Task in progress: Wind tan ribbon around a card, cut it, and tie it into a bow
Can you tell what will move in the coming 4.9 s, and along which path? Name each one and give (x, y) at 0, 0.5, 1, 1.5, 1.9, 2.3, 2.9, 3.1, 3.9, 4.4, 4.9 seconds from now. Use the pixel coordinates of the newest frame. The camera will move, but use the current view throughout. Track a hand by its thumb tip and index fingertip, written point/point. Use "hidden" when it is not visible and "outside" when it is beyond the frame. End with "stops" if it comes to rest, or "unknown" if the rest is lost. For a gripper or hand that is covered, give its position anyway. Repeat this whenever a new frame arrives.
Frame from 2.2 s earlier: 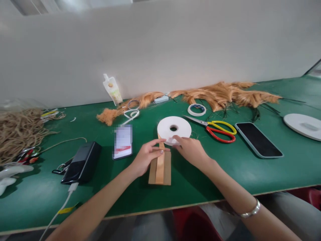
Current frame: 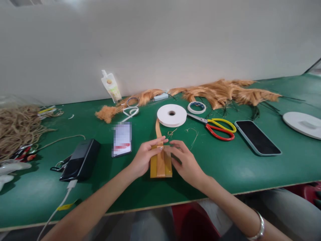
brown cardboard card: (161, 163) (163, 151) (162, 157) (167, 150) (181, 142) (180, 141) (182, 137) (184, 136) (187, 135) (181, 144) (176, 145)
tan satin ribbon: (160, 157) (163, 149) (162, 153) (168, 150) (174, 147) (173, 148) (163, 138) (167, 143) (167, 146) (165, 144) (164, 142)
left hand: (164, 148)/(166, 137) (158, 136)/(167, 141) (163, 143)/(166, 138) (160, 139)/(166, 137) (166, 146)/(165, 158) (174, 167)/(176, 157) (147, 140)/(140, 130) (159, 150)/(160, 145) (150, 136)/(146, 137) (164, 151)/(158, 138) (160, 144)/(157, 147)
right hand: (175, 156)/(163, 152) (169, 156)/(171, 163) (166, 161)/(166, 157) (171, 156)/(171, 153) (188, 148)/(186, 141) (189, 141)/(183, 141) (187, 142)/(187, 138) (186, 142)/(186, 135) (191, 139)/(193, 138) (185, 146)/(185, 149) (182, 148)/(180, 151)

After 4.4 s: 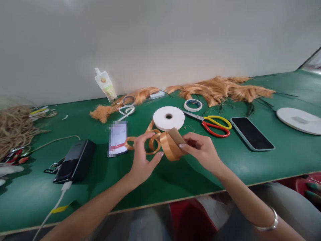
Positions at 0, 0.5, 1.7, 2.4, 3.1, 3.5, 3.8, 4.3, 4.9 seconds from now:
brown cardboard card: (176, 142) (172, 143) (164, 146) (167, 155) (168, 156) (165, 157) (164, 157) (165, 156) (167, 154)
tan satin ribbon: (160, 142) (159, 141) (159, 144) (165, 148) (165, 152) stops
left hand: (160, 149)/(153, 137) (155, 142)/(153, 145) (153, 141)/(150, 128) (163, 149)/(157, 138) (163, 149)/(164, 142) (163, 147)/(161, 149) stops
right hand: (180, 144)/(180, 146) (177, 146)/(175, 149) (172, 151)/(175, 151) (167, 164)/(170, 155) (166, 156)/(171, 151) (165, 161)/(168, 153) (165, 161)/(169, 153) (163, 161)/(170, 152) (165, 159)/(170, 151)

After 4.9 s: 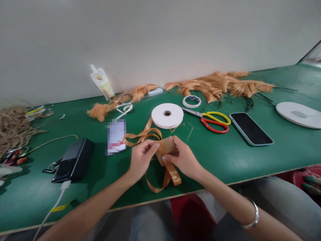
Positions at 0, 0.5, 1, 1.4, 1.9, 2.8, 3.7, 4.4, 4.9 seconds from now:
brown cardboard card: (166, 151) (158, 145) (162, 152) (167, 166) (168, 169) (169, 169) (176, 169) (178, 155) (174, 150)
tan satin ribbon: (162, 151) (155, 149) (156, 152) (161, 148) (156, 139) (154, 137) stops
left hand: (159, 143)/(160, 146) (144, 137)/(146, 139) (152, 138)/(150, 140) (164, 150)/(164, 153) (168, 154)/(168, 158) (167, 151)/(161, 148) (161, 154)/(169, 154) (166, 155)/(167, 157) (166, 155)/(167, 157)
right hand: (164, 156)/(169, 148) (163, 161)/(165, 162) (163, 164)/(159, 159) (167, 148)/(165, 152) (164, 158)/(162, 153) (165, 153)/(164, 148) (168, 149)/(169, 145) (172, 145)/(172, 144) (174, 145)/(173, 141)

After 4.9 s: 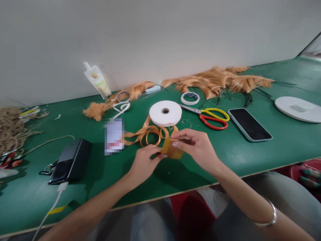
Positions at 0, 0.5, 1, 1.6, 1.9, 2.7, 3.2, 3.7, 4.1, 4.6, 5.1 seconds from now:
brown cardboard card: (173, 149) (176, 151) (174, 166) (174, 151) (173, 151) (176, 163) (176, 158) (175, 157) (172, 153) (161, 140) (161, 141)
tan satin ribbon: (153, 135) (153, 134) (155, 134) (152, 134) (153, 134) (154, 137) (156, 133) (155, 138) (156, 140) (149, 151) (149, 153)
left hand: (164, 153)/(166, 156) (169, 158)/(164, 160) (159, 154)/(170, 155) (166, 153)/(165, 158) (167, 154)/(166, 158) (162, 155)/(172, 156) (169, 160)/(164, 168) (170, 162)/(166, 159) (170, 158)/(165, 158) (161, 144)/(155, 146) (159, 144)/(155, 150)
right hand: (172, 144)/(171, 139) (174, 140)/(175, 136) (168, 149)/(170, 144) (176, 136)/(172, 140) (172, 143)/(171, 139) (169, 146)/(171, 143) (174, 143)/(180, 140) (172, 141)/(179, 140) (175, 146)/(166, 147) (164, 159)/(160, 162) (171, 147)/(170, 135)

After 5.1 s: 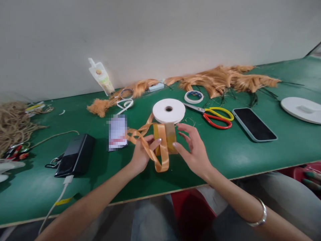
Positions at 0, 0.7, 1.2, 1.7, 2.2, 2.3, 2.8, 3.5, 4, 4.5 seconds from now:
brown cardboard card: (165, 139) (195, 126) (183, 135) (176, 155) (173, 164) (173, 164) (171, 163) (170, 166) (176, 163) (166, 142)
tan satin ribbon: (153, 150) (160, 142) (156, 136) (157, 137) (154, 141) (154, 141) (154, 139) (153, 138) (154, 149) (150, 136)
left hand: (163, 141)/(159, 148) (167, 160)/(177, 162) (175, 153)/(168, 148) (166, 155)/(169, 160) (160, 149)/(160, 136) (159, 147)/(157, 133) (166, 148)/(154, 133) (160, 150)/(162, 144) (164, 167)/(182, 151) (163, 147)/(169, 138)
right hand: (175, 145)/(174, 133) (193, 124)/(194, 120) (184, 130)/(183, 127) (173, 150)/(170, 147) (169, 165)/(167, 159) (169, 165)/(167, 159) (167, 163)/(169, 155) (165, 167)/(167, 158) (172, 160)/(167, 147) (170, 155)/(165, 138)

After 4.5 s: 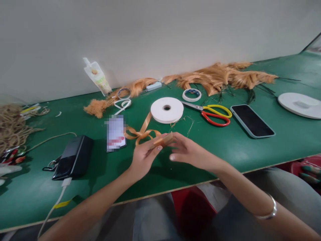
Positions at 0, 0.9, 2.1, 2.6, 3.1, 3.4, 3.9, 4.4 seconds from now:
brown cardboard card: (165, 141) (162, 151) (177, 132) (188, 125) (181, 133) (179, 132) (176, 133) (168, 159)
tan satin ribbon: (148, 135) (157, 147) (158, 148) (174, 152) (172, 141) (171, 141) (170, 140) (162, 148)
left hand: (162, 146)/(167, 137) (156, 137)/(151, 123) (167, 159)/(181, 156) (167, 168)/(180, 164) (175, 153)/(171, 149) (175, 152)/(170, 156) (170, 151)/(169, 156) (156, 147)/(160, 143)
right hand: (169, 154)/(163, 137) (163, 154)/(163, 153) (177, 132)/(178, 127) (185, 126)/(189, 123) (179, 136)/(183, 131) (179, 133)/(181, 123) (178, 135)/(176, 124) (168, 157)/(162, 149)

